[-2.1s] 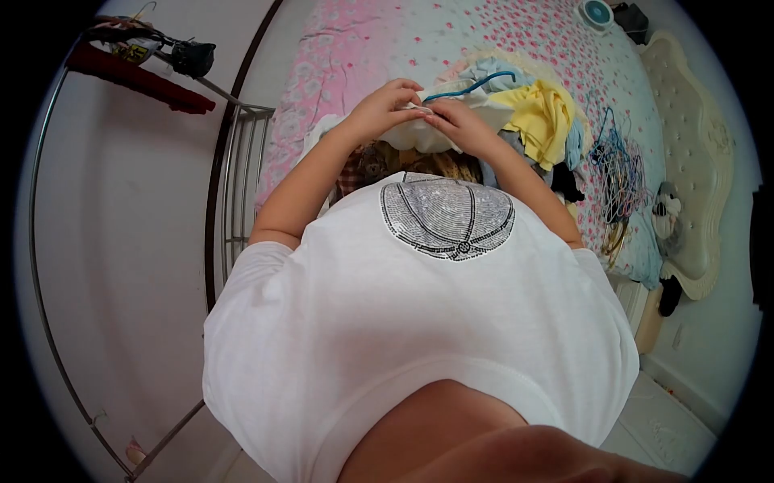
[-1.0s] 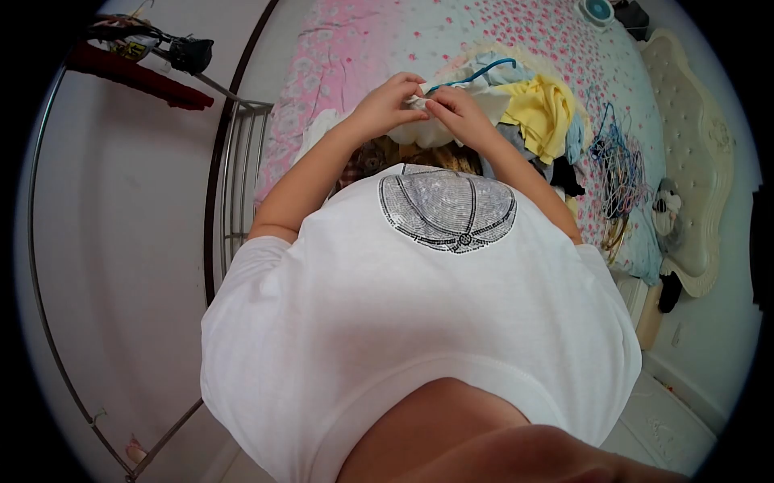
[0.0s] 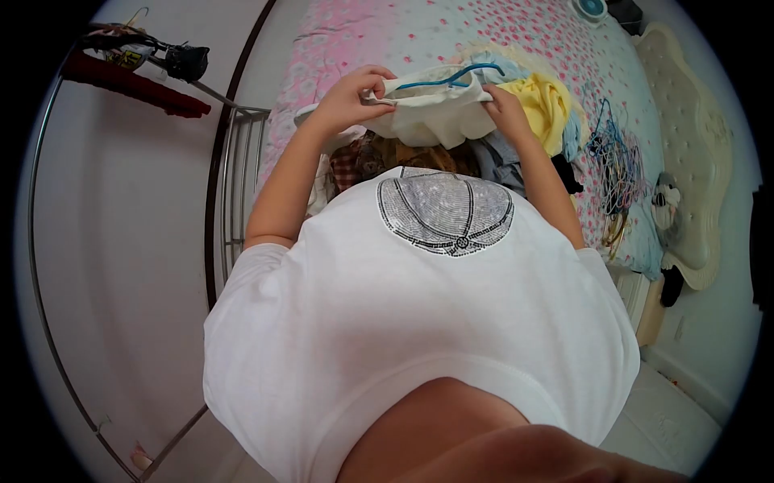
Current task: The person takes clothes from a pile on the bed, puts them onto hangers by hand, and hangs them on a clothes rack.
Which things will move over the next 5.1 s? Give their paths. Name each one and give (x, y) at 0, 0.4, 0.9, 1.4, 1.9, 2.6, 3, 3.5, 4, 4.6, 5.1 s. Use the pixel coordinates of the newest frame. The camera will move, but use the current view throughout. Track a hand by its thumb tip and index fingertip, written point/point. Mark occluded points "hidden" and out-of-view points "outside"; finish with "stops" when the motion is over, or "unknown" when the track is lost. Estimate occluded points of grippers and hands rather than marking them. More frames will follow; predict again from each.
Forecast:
white collared shirt: (433, 117) (424, 122) (428, 131) (422, 126) (432, 112) (436, 109) (453, 84) (440, 110) (433, 122) stops
blue plastic hanger: (450, 81) (432, 74) (410, 85) (395, 75) (432, 39) (442, 57) (445, 43) (446, 56) (457, 75) stops
left hand: (391, 108)/(376, 98) (359, 101)/(364, 90) (365, 95)/(366, 86) (367, 82)/(367, 70) (393, 101)/(397, 85) (398, 76)/(397, 81) (416, 74)/(417, 73) (432, 109)/(429, 89) (423, 104)/(428, 98) (426, 108)/(428, 103) (425, 101)/(426, 101)
right hand: (482, 104)/(481, 89) (487, 106)/(486, 98) (477, 113)/(481, 113) (466, 107)/(466, 99) (492, 87)/(492, 85) (486, 90)/(492, 81) (421, 109)/(428, 99) (453, 100)/(447, 104) (449, 106)/(451, 99) (445, 112)/(447, 102) (441, 114)/(444, 109)

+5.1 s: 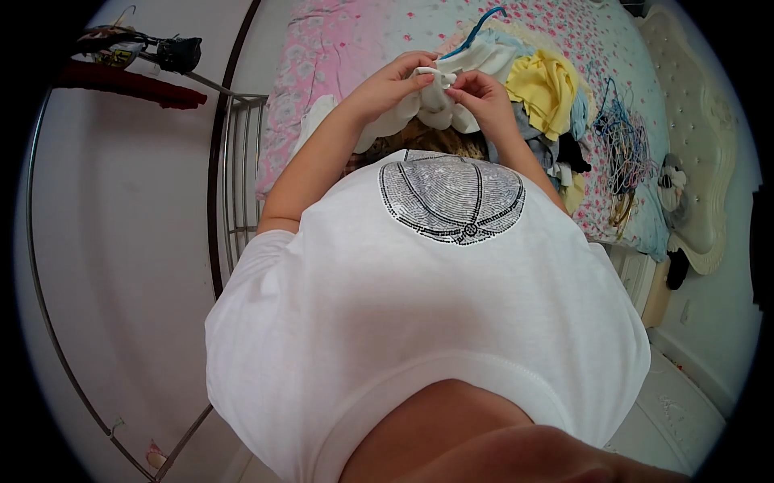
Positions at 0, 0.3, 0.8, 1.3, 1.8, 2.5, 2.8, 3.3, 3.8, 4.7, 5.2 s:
blue plastic hanger: (467, 45) (465, 44) (470, 45) (469, 43) (467, 39) (467, 43) (466, 42) (468, 65) (467, 40) (421, 55) (418, 63)
left hand: (433, 77)/(434, 77) (435, 78)/(435, 77) (440, 81)/(440, 77) (442, 79)/(441, 77) (442, 76)/(440, 63) (443, 79)/(441, 73) (441, 91)/(435, 74) (408, 85)/(416, 67) (372, 55)/(373, 50) (367, 49)/(370, 37) (390, 71)/(399, 60)
right hand: (450, 90)/(452, 85) (450, 88)/(448, 83) (447, 82)/(438, 81) (443, 82)/(431, 82) (437, 88)/(434, 79) (448, 82)/(440, 80) (448, 87)/(441, 82) (500, 87)/(499, 73) (506, 83)/(503, 81) (481, 88)/(482, 80) (484, 93)/(484, 85)

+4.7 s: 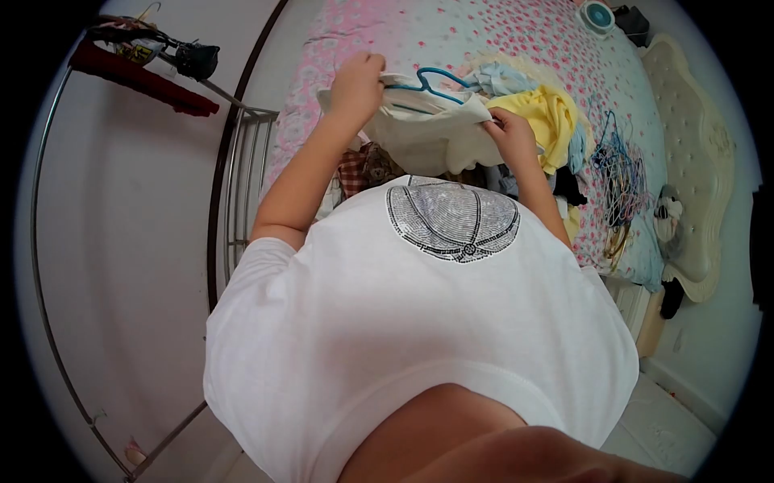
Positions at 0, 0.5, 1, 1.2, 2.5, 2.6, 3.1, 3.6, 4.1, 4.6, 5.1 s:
white collared shirt: (433, 135) (433, 138) (434, 133) (432, 139) (454, 125) (458, 129) (441, 135) (445, 131) (442, 152) (453, 154) (448, 155)
blue plastic hanger: (427, 88) (424, 96) (437, 85) (438, 80) (348, 64) (352, 61) (350, 51) (333, 58) (392, 77) (424, 103) (427, 85)
left hand: (377, 79)/(381, 68) (397, 102)/(406, 92) (386, 89)/(383, 84) (404, 97)/(402, 84) (332, 86)/(333, 78) (336, 83)/(337, 78) (333, 75)/(329, 81) (324, 81)/(319, 90) (365, 96)/(364, 95) (388, 112)/(381, 112) (383, 104)/(382, 99)
right hand: (482, 123)/(483, 115) (484, 127)/(485, 119) (494, 119)/(494, 112) (495, 112)/(493, 103) (602, 122)/(596, 116) (599, 122)/(591, 122) (545, 176)/(544, 167) (584, 158)/(579, 168) (538, 137)/(548, 120) (530, 105)/(526, 95) (516, 131)/(519, 128)

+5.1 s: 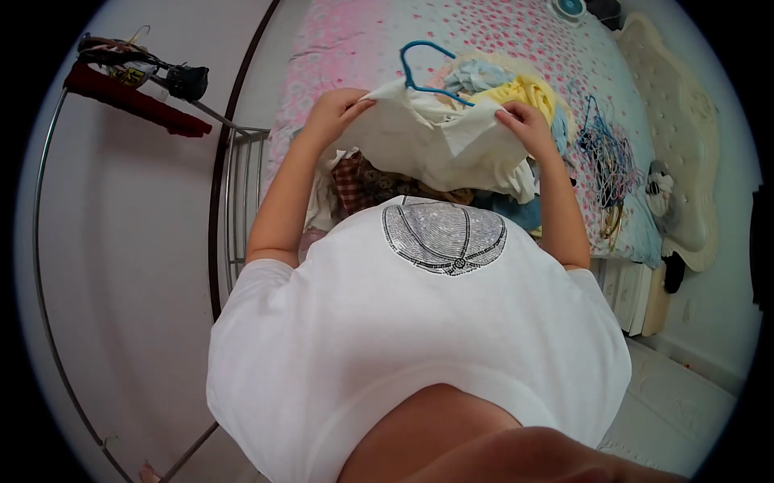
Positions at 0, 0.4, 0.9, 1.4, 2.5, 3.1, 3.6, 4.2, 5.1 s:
white collared shirt: (435, 145) (435, 141) (443, 142) (440, 136) (255, 191) (149, 304) (103, 278) (90, 246) (106, 183)
blue plastic hanger: (410, 83) (431, 74) (442, 78) (442, 60) (182, 150) (93, 292) (74, 273) (56, 220) (66, 160)
left hand: (371, 103)/(369, 99) (354, 96)/(353, 93) (363, 95)/(363, 93) (352, 92)/(348, 87) (187, 221)/(191, 218) (126, 344)/(126, 335) (104, 280)/(105, 271) (87, 242)/(86, 232) (79, 237)/(73, 234)
right hand: (496, 116)/(499, 115) (515, 112)/(521, 111) (500, 109)/(504, 101) (524, 105)/(530, 104) (264, 82)/(279, 63) (94, 232)/(87, 217) (124, 294)/(122, 281) (100, 228)/(94, 225) (92, 147)/(87, 145)

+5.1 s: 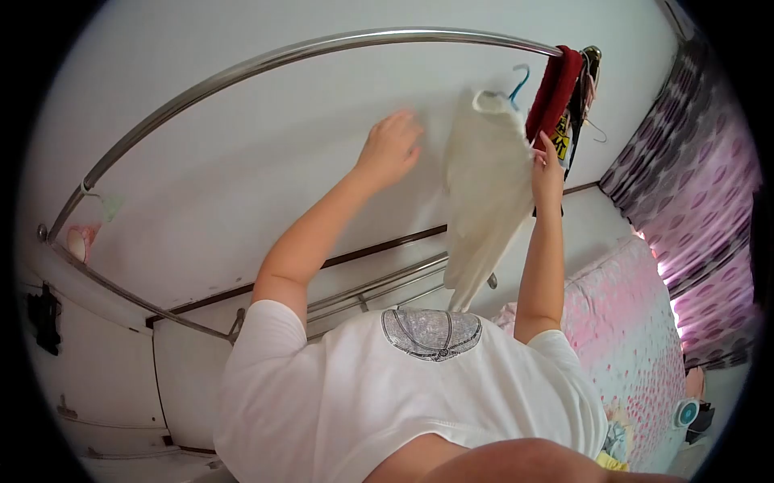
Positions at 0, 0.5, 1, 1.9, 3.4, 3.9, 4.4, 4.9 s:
white collared shirt: (489, 187) (461, 281) (461, 281) (461, 281) (461, 281) (461, 281) (466, 278) (488, 263)
left hand: (415, 148)/(419, 134) (431, 235)/(432, 227) (429, 250)/(432, 237) (442, 236)/(449, 229) (475, 239)/(479, 238) (463, 256)/(466, 254) (463, 248)/(462, 249) (509, 232)/(512, 236)
right hand: (538, 157)/(537, 142) (497, 256)/(491, 254) (490, 259)/(487, 256) (489, 269)/(489, 266) (517, 286)/(518, 285) (506, 290)/(507, 289) (504, 294)/(504, 293) (490, 282)/(503, 281)

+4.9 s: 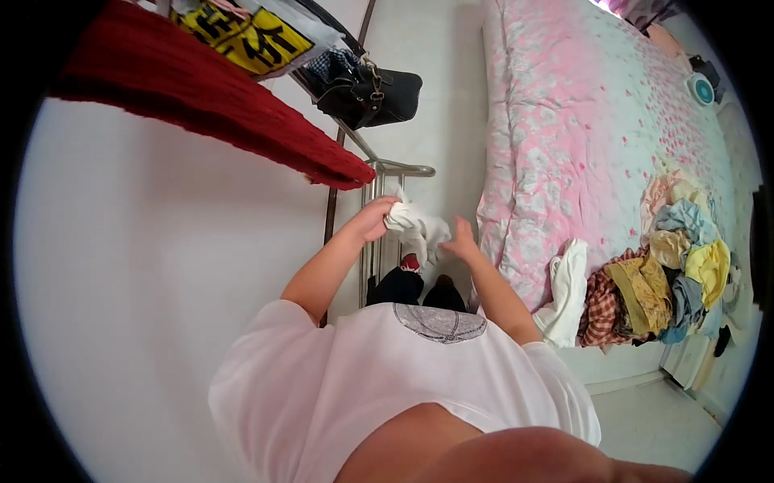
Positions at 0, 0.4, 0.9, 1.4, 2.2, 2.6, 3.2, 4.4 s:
white collared shirt: (417, 229) (418, 216) (452, 215) (459, 217) (417, 225) (388, 289) (370, 293) (364, 267)
blue plastic hanger: hidden hidden hidden hidden (384, 179) (296, 357) (280, 355) (280, 287)
left hand: (396, 205)/(406, 204) (372, 183)/(387, 195) (425, 209)/(427, 179) (431, 286)/(431, 253) (323, 358)/(319, 341) (262, 420)/(242, 408) (269, 409)/(279, 400) (223, 394)/(219, 399)
right hand: (443, 240)/(452, 218) (458, 235)/(458, 220) (484, 246)/(473, 233) (493, 266)/(496, 243) (497, 243)/(522, 231) (409, 374)/(433, 356) (423, 361)/(448, 335) (456, 276)/(476, 257)

